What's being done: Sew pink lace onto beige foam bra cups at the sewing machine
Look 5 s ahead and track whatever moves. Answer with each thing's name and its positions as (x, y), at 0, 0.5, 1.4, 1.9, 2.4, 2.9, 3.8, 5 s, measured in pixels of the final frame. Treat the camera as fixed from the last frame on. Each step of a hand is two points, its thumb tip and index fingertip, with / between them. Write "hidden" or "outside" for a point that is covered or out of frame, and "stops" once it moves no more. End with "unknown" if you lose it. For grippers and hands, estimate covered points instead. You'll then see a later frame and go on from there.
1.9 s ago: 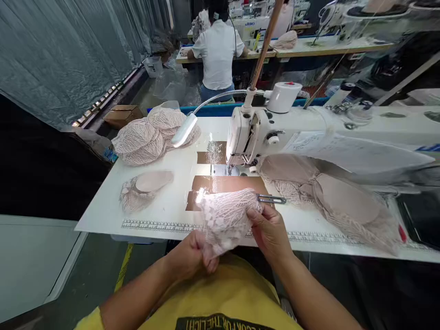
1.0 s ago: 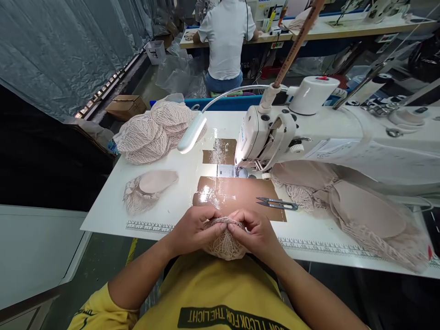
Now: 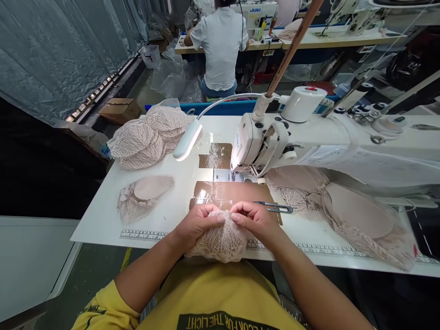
beige foam bra cup with pink lace: (221, 237) (207, 181) (214, 179) (214, 177) (208, 181) (193, 199) outside (238, 272)
beige foam bra cup with pink lace: (144, 196) (144, 196) (144, 196) (144, 196) (144, 196) (148, 212) (158, 195) (137, 198)
left hand: (224, 216)/(216, 219) (228, 188)/(228, 195) (231, 184)/(236, 183) (230, 182)/(234, 177) (221, 189)/(223, 177) (140, 210)/(150, 208) (172, 204)/(170, 192) (221, 263)/(228, 234)
right hand: (233, 215)/(233, 219) (247, 193)/(240, 195) (244, 193)/(232, 184) (243, 193)/(232, 184) (240, 191)/(232, 184) (223, 220)/(217, 195) outside/(409, 252) (254, 271)/(246, 258)

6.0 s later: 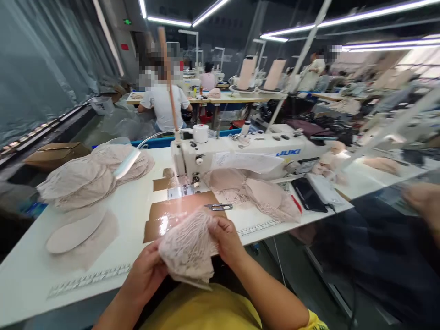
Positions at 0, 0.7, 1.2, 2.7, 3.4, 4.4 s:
beige foam bra cup with pink lace: (189, 247) (195, 247) (184, 254) (144, 210) (167, 204) (168, 198)
left hand: (173, 254)/(180, 244) (167, 270)/(170, 245) (181, 252)/(179, 253) (133, 195)/(131, 204) (186, 204)/(185, 213) (182, 197)/(185, 192)
right hand: (210, 225)/(206, 232) (192, 242)/(192, 240) (187, 234)/(191, 241) (200, 204)/(199, 203) (194, 206)/(188, 208) (198, 204)/(186, 200)

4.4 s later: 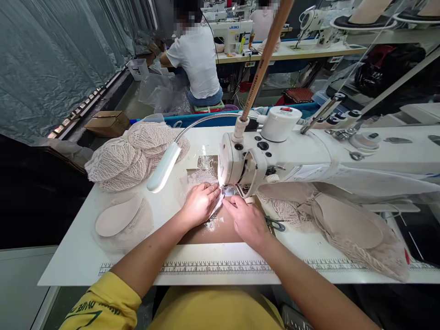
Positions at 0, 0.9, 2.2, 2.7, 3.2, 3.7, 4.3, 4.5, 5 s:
beige foam bra cup with pink lace: (203, 194) (207, 238) (208, 220) (201, 217) (201, 216) (200, 216) (201, 212) (198, 203) (196, 189)
left hand: (219, 199)/(222, 191) (209, 225)/(216, 215) (208, 212)/(222, 204) (218, 228)/(226, 224) (218, 228)/(222, 226) (217, 224)/(222, 220) (212, 220)/(223, 209) (211, 212)/(222, 202) (213, 201)/(224, 200)
right hand: (238, 210)/(224, 200) (237, 211)/(225, 209) (237, 208)/(227, 205) (243, 220)/(232, 217) (245, 226)/(231, 222) (247, 229)/(230, 222) (242, 225)/(229, 220) (238, 218)/(226, 213) (236, 208)/(224, 201)

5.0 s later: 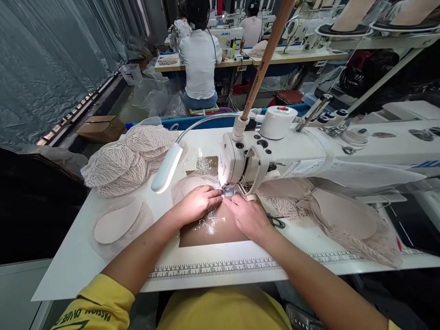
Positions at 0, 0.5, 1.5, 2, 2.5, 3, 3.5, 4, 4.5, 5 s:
beige foam bra cup with pink lace: (196, 191) (195, 187) (206, 218) (207, 217) (204, 201) (203, 194) (202, 191) stops
left hand: (214, 201)/(225, 199) (210, 197)/(223, 193) (218, 206)/(218, 205) (216, 209)/(224, 199) (215, 206)/(223, 198) (219, 204)/(225, 198) (218, 203)/(223, 195) (220, 211)/(224, 203) (220, 209)/(225, 203) (217, 208)/(224, 203)

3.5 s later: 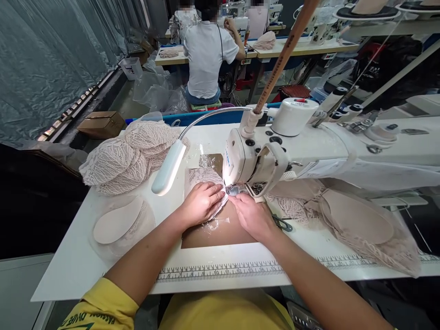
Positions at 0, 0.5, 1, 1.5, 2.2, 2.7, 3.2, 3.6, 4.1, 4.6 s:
beige foam bra cup with pink lace: (205, 191) (204, 190) (204, 190) (203, 190) (202, 192) (202, 192) (202, 191) (203, 189) (202, 187) (198, 183)
left hand: (222, 203)/(227, 195) (224, 212)/(228, 203) (225, 210)/(229, 203) (221, 208)/(228, 203) (224, 209)/(227, 199) (224, 213)/(222, 212) (223, 210)/(227, 205) (223, 213)/(228, 208) (222, 211)/(228, 207) (218, 199)/(224, 192)
right hand: (238, 205)/(228, 197) (239, 205)/(228, 199) (237, 205)/(227, 199) (239, 211)/(226, 208) (240, 206)/(228, 202) (243, 206)/(230, 200) (240, 212)/(229, 208) (242, 206)/(230, 199) (241, 210)/(229, 207) (240, 206)/(228, 199)

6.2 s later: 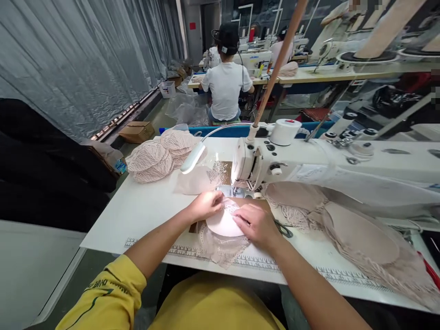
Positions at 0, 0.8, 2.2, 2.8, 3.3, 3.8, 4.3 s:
beige foam bra cup with pink lace: (223, 229) (224, 223) (216, 210) (214, 207) (215, 206) (217, 199) (217, 195)
left hand: (221, 203)/(221, 204) (231, 211)/(235, 201) (228, 210)/(231, 204) (225, 205)/(235, 201) (226, 206)/(236, 200) (227, 203)/(237, 198) (228, 199)/(235, 194)
right hand: (238, 214)/(236, 219) (238, 209)/(235, 201) (246, 207)/(235, 205) (246, 203)/(237, 198) (243, 204)/(234, 198) stops

